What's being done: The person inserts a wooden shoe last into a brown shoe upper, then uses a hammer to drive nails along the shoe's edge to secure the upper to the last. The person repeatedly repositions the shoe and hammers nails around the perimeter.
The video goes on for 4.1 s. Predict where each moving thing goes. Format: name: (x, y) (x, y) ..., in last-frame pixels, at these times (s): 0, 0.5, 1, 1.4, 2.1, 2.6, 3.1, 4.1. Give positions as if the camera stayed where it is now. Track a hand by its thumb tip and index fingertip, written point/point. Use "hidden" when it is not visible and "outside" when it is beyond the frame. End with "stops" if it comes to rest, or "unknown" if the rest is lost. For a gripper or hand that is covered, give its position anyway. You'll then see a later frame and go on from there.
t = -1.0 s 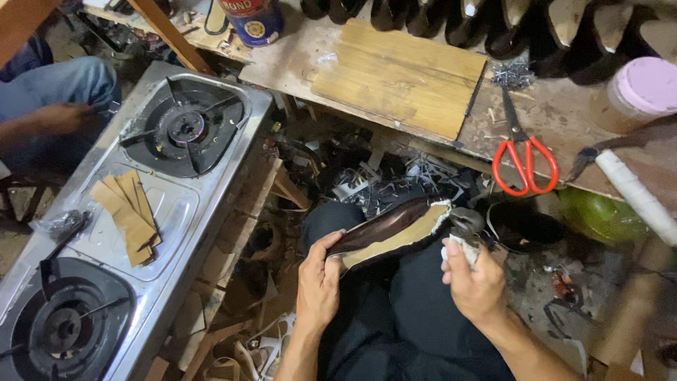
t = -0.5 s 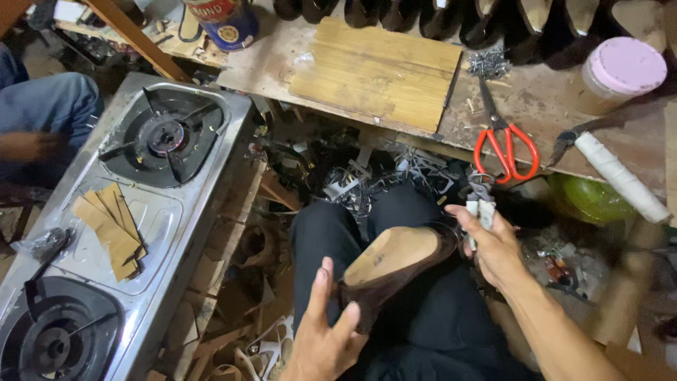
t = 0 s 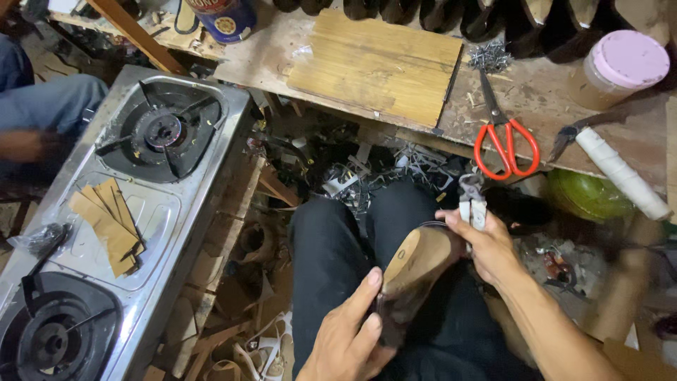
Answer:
brown shoe upper on wooden last: (417, 275) (384, 312) (406, 324) (402, 320) (422, 317) (408, 295) (373, 261) (204, 256)
lasting hammer pliers with white-wrapped handles: (473, 205) (442, 277) (443, 307) (437, 298) (462, 285) (471, 282) (444, 257) (405, 302)
left hand: (400, 328)/(375, 311) (372, 281)/(351, 233) (387, 253)/(405, 261) (384, 244)/(398, 262) (423, 240)/(422, 259) (386, 253)/(392, 229) (354, 326)/(331, 252) (179, 282)/(193, 241)
right hand: (453, 219)/(449, 214) (443, 290)/(433, 291) (461, 329)/(450, 329) (430, 307)/(429, 308) (492, 316)/(459, 276) (487, 300)/(463, 267) (446, 269)/(441, 249) (400, 308)/(387, 289)

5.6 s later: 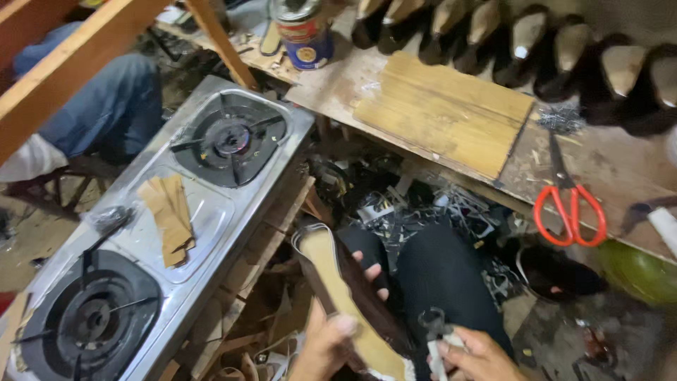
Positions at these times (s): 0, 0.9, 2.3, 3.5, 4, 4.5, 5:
brown shoe upper on wooden last: (349, 297) (436, 368) (421, 361) (435, 366) (437, 368) (442, 370) outside
lasting hammer pliers with white-wrapped handles: (439, 339) (479, 362) (483, 348) (455, 335) (454, 341) (459, 345) (467, 352)
left hand: (346, 317)/(334, 250) (416, 291)/(436, 298) (404, 290)/(412, 297) (433, 314)/(432, 281) (430, 318)/(434, 288) (436, 329)/(438, 291) (440, 339)/(441, 303)
right hand: (438, 345)/(428, 337) outside/(461, 374) (464, 359)/(457, 340) (456, 350)/(455, 304) (454, 357)/(459, 310) (461, 367)/(464, 318) (472, 380)/(466, 324)

